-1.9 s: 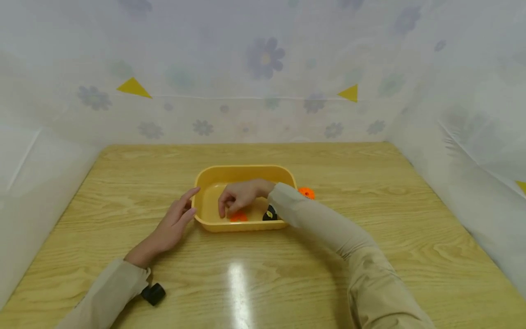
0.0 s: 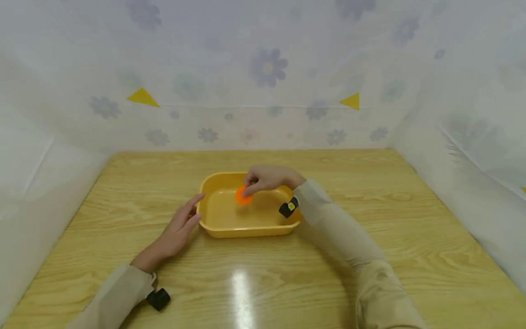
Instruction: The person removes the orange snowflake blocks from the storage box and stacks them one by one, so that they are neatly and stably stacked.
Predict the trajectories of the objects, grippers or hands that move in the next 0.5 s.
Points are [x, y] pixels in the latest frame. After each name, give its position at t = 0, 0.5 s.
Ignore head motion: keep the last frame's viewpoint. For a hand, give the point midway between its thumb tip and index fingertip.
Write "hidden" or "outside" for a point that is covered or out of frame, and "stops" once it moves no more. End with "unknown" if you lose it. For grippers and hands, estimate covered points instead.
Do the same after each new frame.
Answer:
orange snowflake block: [243, 196] [266, 182]
right hand: [252, 194] [275, 181]

